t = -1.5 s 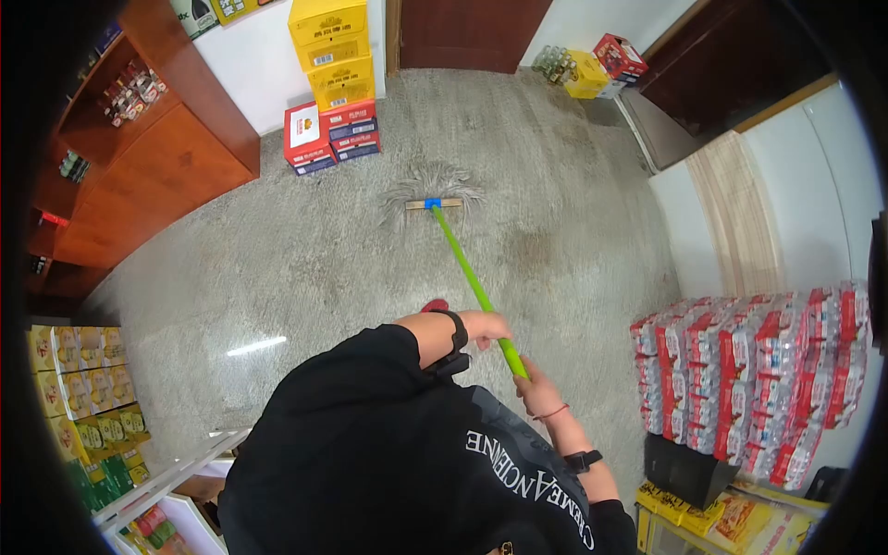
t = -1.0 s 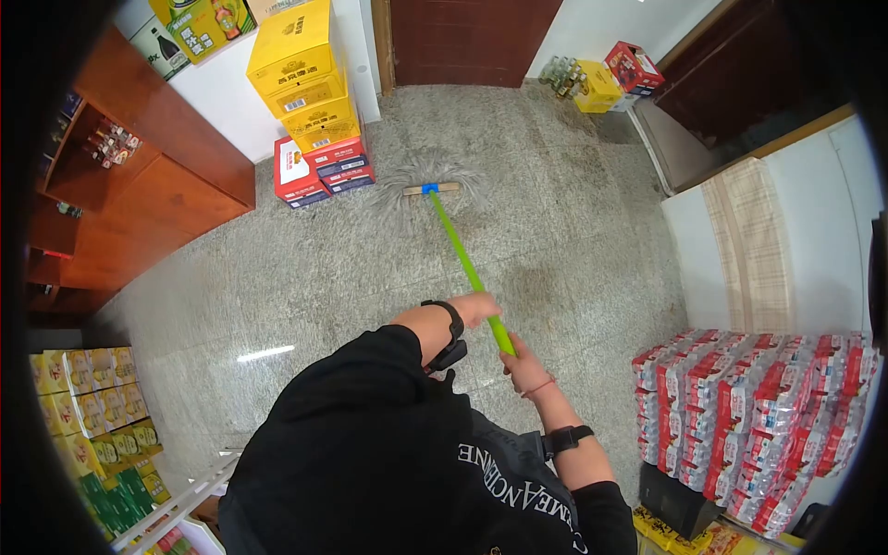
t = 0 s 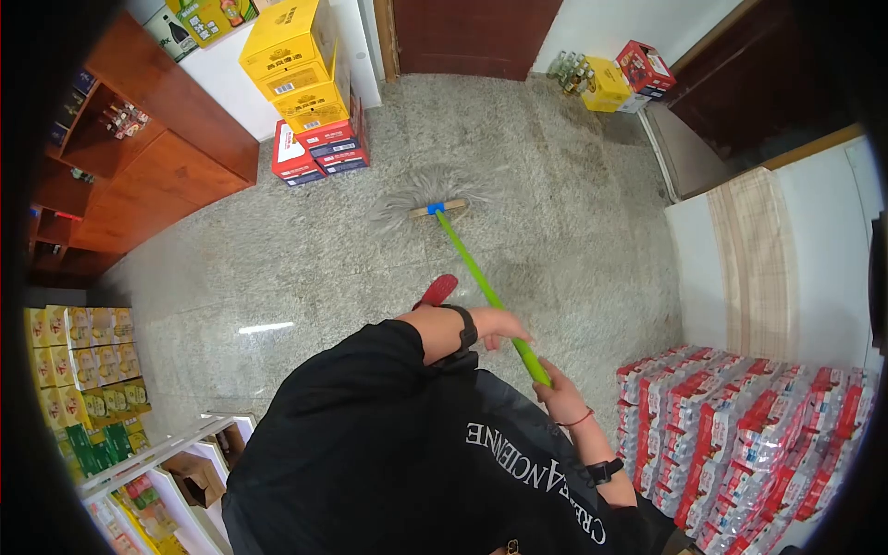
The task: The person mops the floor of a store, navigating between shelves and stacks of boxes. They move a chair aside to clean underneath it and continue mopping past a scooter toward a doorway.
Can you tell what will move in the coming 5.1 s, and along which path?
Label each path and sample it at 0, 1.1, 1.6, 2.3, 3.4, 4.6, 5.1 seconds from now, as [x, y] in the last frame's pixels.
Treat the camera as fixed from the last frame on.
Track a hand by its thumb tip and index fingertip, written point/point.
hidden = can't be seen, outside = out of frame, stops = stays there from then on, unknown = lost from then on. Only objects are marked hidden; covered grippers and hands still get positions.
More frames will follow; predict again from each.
string mop with green handle: [472, 265] [459, 98] [540, 177] [560, 120] [649, 228] [681, 208] [692, 315]
left hand: [533, 340]/[514, 334] [497, 145]/[484, 148] [593, 249]/[579, 258] [595, 177]/[583, 184] [671, 296]/[656, 301] [692, 263]/[679, 265] [690, 375]/[677, 376]
right hand: [535, 386]/[541, 360] [501, 162]/[504, 146] [611, 280]/[610, 260] [613, 186]/[610, 177] [684, 330]/[683, 318] [700, 290]/[700, 282] [693, 405]/[692, 397]

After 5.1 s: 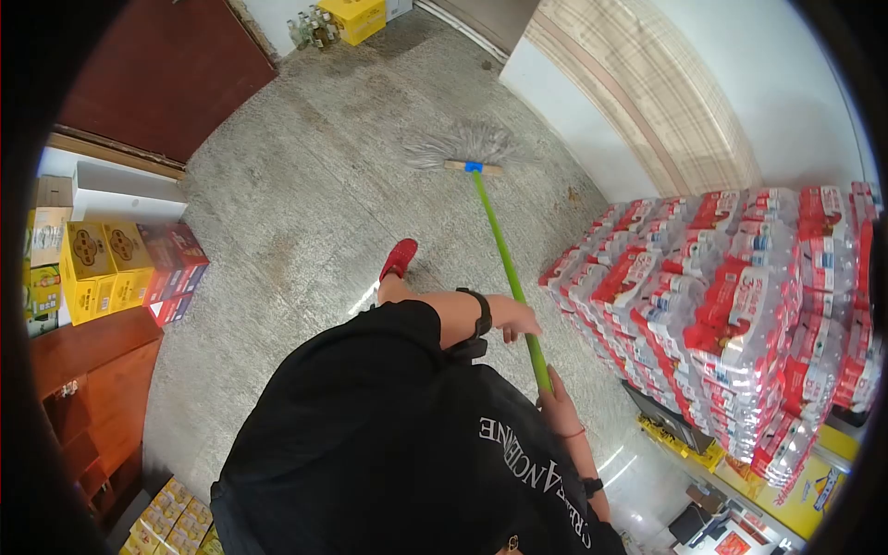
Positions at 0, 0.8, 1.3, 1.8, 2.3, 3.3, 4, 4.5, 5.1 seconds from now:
string mop with green handle: [502, 247] [584, 247] [584, 281] [565, 380] [521, 334] [544, 456] [447, 502] [475, 520] [545, 523]
left hand: [539, 332]/[526, 335] [600, 324]/[584, 325] [603, 356]/[588, 340] [617, 444]/[597, 431] [561, 357]/[555, 351] [608, 446]/[590, 443] [488, 473]/[458, 477] [511, 490]/[503, 487] [583, 497]/[575, 492]
right hand: [541, 390]/[549, 368] [601, 363]/[604, 350] [605, 402]/[610, 382] [626, 475]/[629, 454] [586, 424]/[585, 399] [644, 474]/[633, 460] [537, 513]/[520, 504] [560, 518]/[541, 513] [625, 513]/[611, 509]

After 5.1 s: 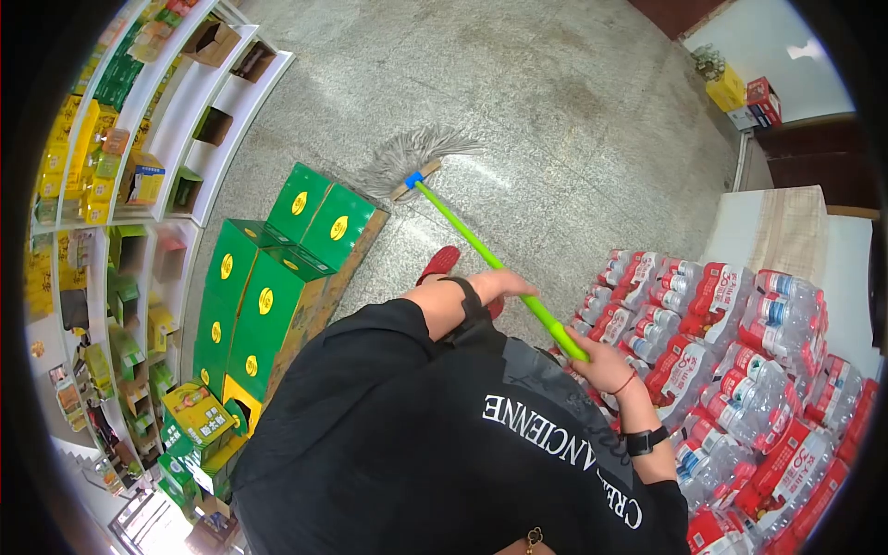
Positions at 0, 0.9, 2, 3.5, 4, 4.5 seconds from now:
string mop with green handle: [475, 243] [381, 164] [473, 374] [468, 487] [518, 440] [500, 468]
left hand: [539, 293]/[516, 295] [414, 202]/[409, 216] [466, 419]/[454, 412] [440, 514]/[433, 501] [496, 442]/[487, 435] [481, 477]/[483, 453]
right hand: [573, 363]/[572, 328] [420, 256]/[430, 229] [445, 496]/[461, 481] [408, 554]/[423, 547] [460, 516]/[474, 505] [449, 536]/[464, 527]

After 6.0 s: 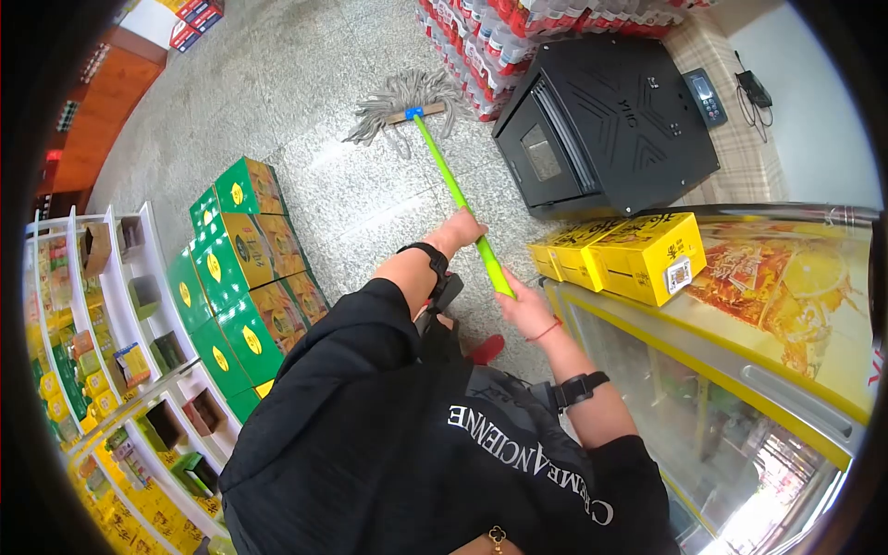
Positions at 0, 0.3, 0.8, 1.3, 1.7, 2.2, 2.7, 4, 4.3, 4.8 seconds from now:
string mop with green handle: [448, 179] [475, 252] [518, 372] [449, 324] [387, 296] [452, 402] [451, 430] [477, 458] [506, 481] [451, 460]
left hand: [485, 228]/[467, 220] [518, 296]/[496, 295] [561, 396]/[541, 399] [496, 338]/[481, 338] [435, 314]/[423, 314] [505, 408]/[493, 412] [501, 423]/[490, 426] [520, 458]/[507, 461] [545, 492]/[537, 483] [486, 453]/[480, 452]
right hand: [498, 297]/[504, 269] [540, 387]/[543, 357] [591, 475]/[590, 455] [532, 441]/[532, 412] [469, 402]/[468, 371] [549, 478]/[542, 456] [547, 502]/[543, 483] [551, 518]/[548, 502] [578, 534]/[575, 521] [512, 520]/[511, 501]

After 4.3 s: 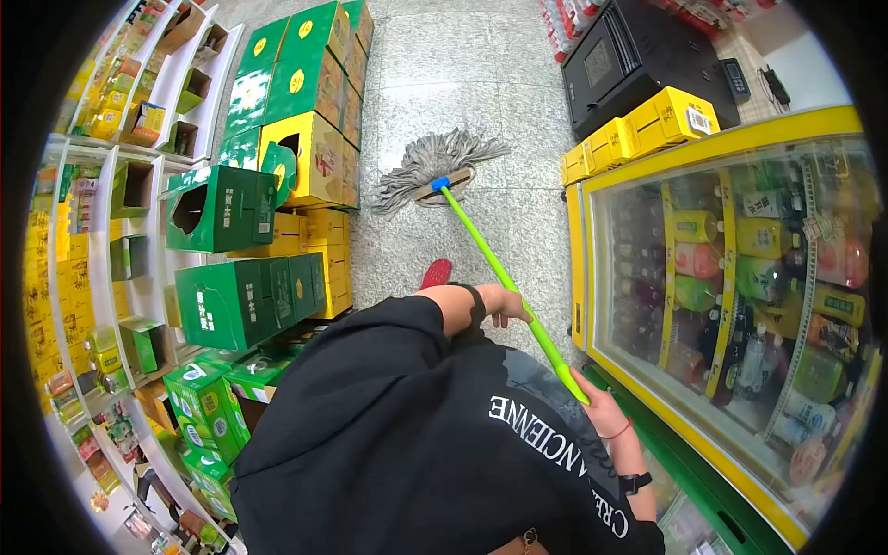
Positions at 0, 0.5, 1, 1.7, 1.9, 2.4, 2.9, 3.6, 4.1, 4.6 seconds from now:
string mop with green handle: [491, 258] [439, 184] [458, 192] [549, 360] [552, 347] [570, 273] [571, 362] [576, 422] [572, 370] [551, 453]
left hand: [534, 320]/[520, 318] [475, 229]/[465, 236] [492, 233]/[477, 240] [560, 413]/[542, 410] [568, 401]/[548, 399] [576, 305]/[563, 307] [579, 399]/[563, 399] [579, 454]/[565, 448] [570, 399]/[559, 396] [554, 480]/[542, 480]
right hand: [573, 402]/[575, 371] [485, 302]/[493, 273] [506, 302]/[513, 276] [563, 484]/[576, 463] [565, 468]/[574, 448] [590, 381]/[594, 360] [584, 473]/[589, 453] [580, 513]/[590, 496] [566, 461]/[575, 440] [547, 526]/[558, 509]

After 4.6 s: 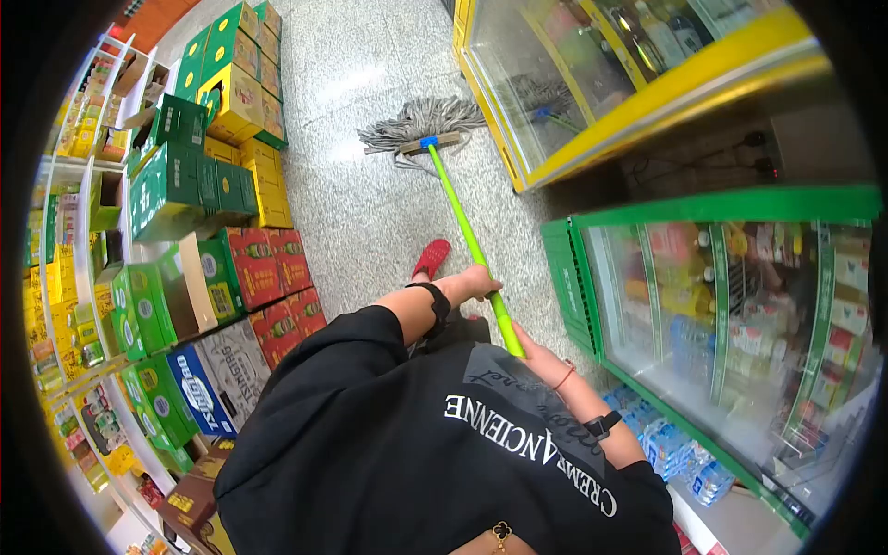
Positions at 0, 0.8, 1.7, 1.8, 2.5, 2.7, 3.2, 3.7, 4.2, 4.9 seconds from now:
string mop with green handle: [462, 218] [448, 255] [429, 263] [443, 314] [434, 359] [398, 318] [375, 312] [442, 404] [444, 429] [422, 389]
left hand: [502, 286]/[487, 293] [496, 323]/[481, 326] [462, 322]/[456, 325] [477, 371]/[468, 370] [483, 404]/[474, 406] [449, 362]/[440, 367] [421, 358]/[409, 350] [483, 425]/[470, 428] [481, 438]/[472, 439] [432, 379]/[426, 382]
right hand: [511, 356]/[515, 316] [496, 395]/[502, 358] [457, 384]/[466, 347] [475, 433]/[483, 397] [486, 474]/[490, 439] [440, 435]/[445, 400] [408, 425]/[413, 389] [497, 502]/[498, 477] [494, 518]/[494, 490] [443, 448]/[440, 429]

